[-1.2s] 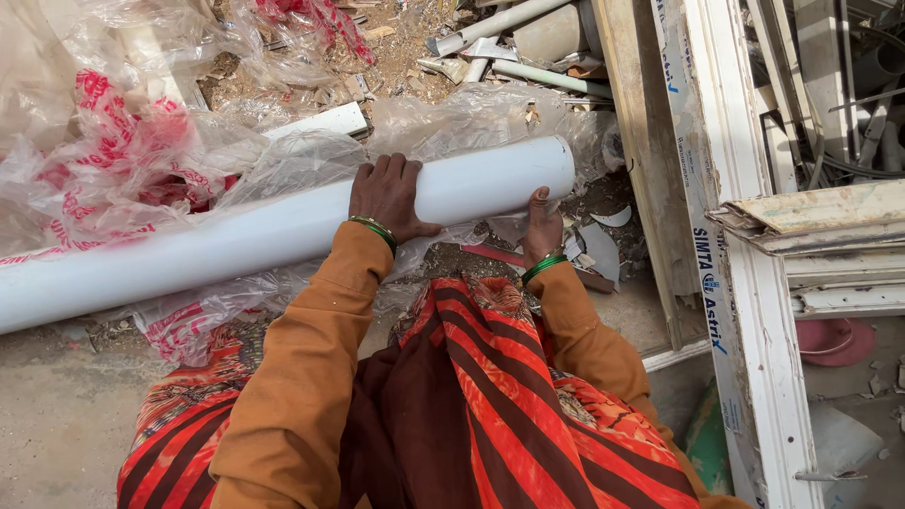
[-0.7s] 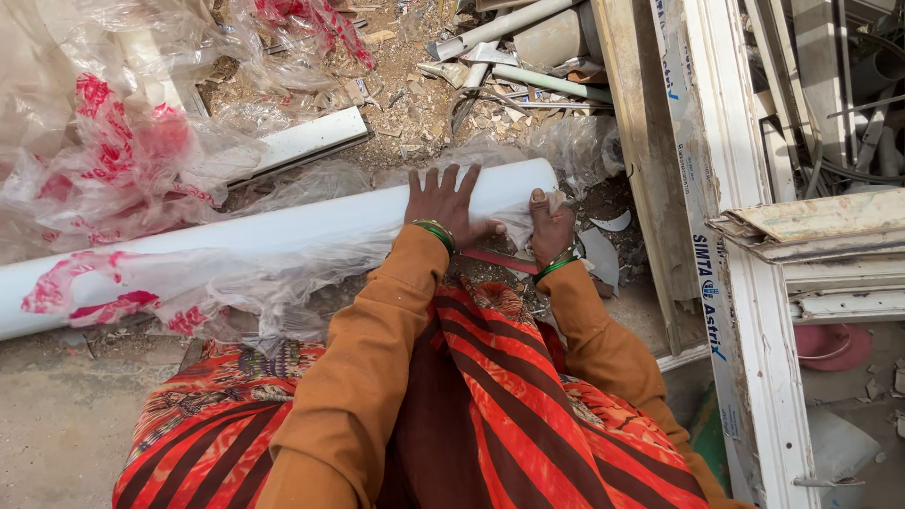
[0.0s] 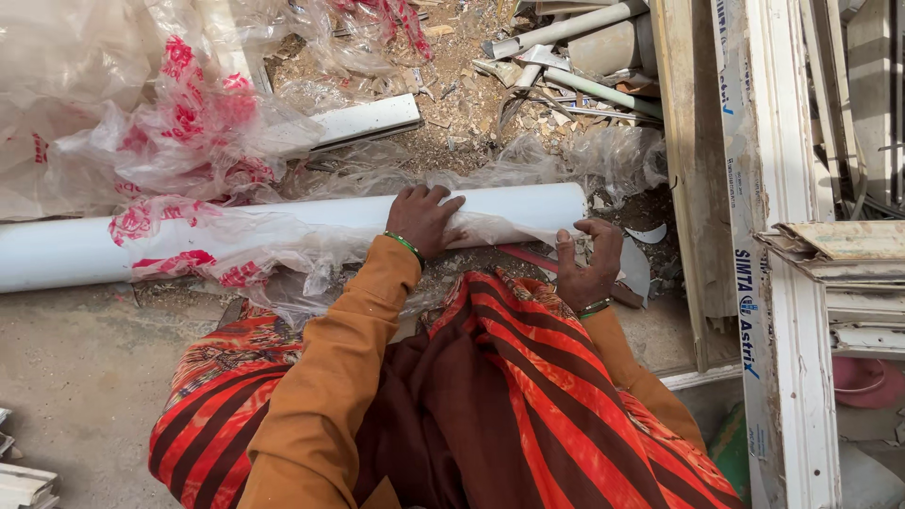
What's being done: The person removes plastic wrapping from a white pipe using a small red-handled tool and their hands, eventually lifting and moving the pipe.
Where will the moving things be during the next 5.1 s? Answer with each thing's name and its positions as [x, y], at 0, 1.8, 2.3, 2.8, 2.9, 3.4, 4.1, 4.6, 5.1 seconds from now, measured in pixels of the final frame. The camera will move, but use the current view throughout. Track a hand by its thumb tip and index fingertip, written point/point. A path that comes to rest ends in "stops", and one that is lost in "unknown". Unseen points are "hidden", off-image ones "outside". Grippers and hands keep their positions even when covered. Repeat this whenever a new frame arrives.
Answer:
long white pipe: [269, 238] [151, 219] [164, 228] [178, 237] [160, 242] [160, 233] [132, 241] [130, 245] [30, 302]
clear plastic wrapping with red print: [247, 262] [206, 270] [251, 330] [259, 307] [238, 301] [286, 277] [277, 285] [316, 280] [250, 343]
left hand: [461, 237]/[456, 200] [341, 280]/[348, 261] [332, 343]/[323, 297] [283, 261]/[156, 257] [280, 267]/[171, 267] [268, 264]/[242, 262] [187, 240]/[173, 274] [197, 242]/[219, 236] [114, 327]/[101, 307]
right hand: [560, 233]/[574, 229] [358, 210]/[357, 172] unknown

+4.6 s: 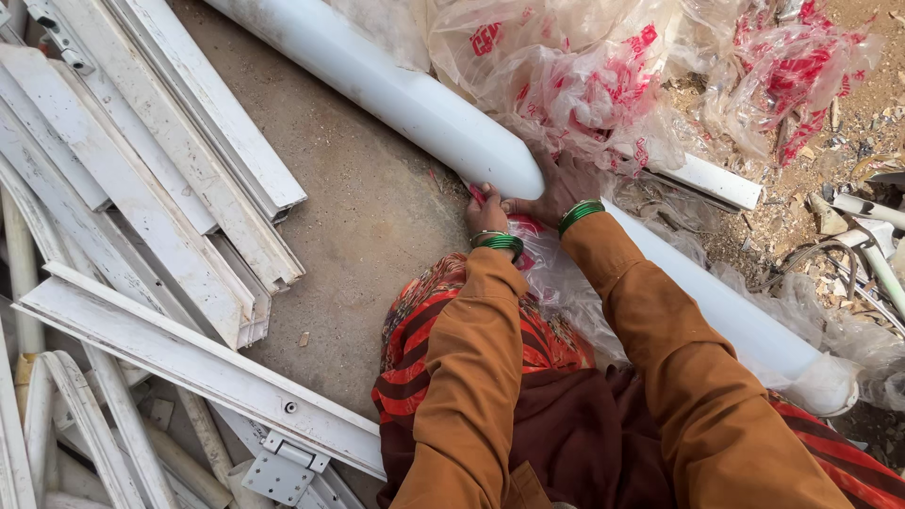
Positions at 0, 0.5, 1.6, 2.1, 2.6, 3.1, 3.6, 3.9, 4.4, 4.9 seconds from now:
long white pipe: [488, 153] [547, 170] [532, 272] [523, 340] [489, 291] [542, 311] [573, 230] [599, 203] [633, 223] [654, 211]
clear plastic wrapping with red print: [559, 276] [599, 303] [733, 464] [733, 464] [733, 464] [733, 464] [733, 464] [865, 425] [834, 332] [788, 335]
left hand: [489, 178]/[498, 184] [496, 216]/[499, 194] [557, 265]/[476, 252] [494, 388]/[395, 322] [613, 304]/[599, 264] outside [680, 302]/[629, 213] [730, 295]/[660, 205] [713, 237]/[638, 187] [708, 252]/[613, 192]
right hand: [503, 214]/[529, 140] [555, 245]/[588, 131] [640, 342]/[663, 253] [621, 361]/[622, 283] [609, 365]/[612, 273] [618, 357]/[623, 261] [672, 325]/[729, 225] [737, 329]/[788, 317] [709, 367]/[712, 352] [766, 296]/[802, 268]

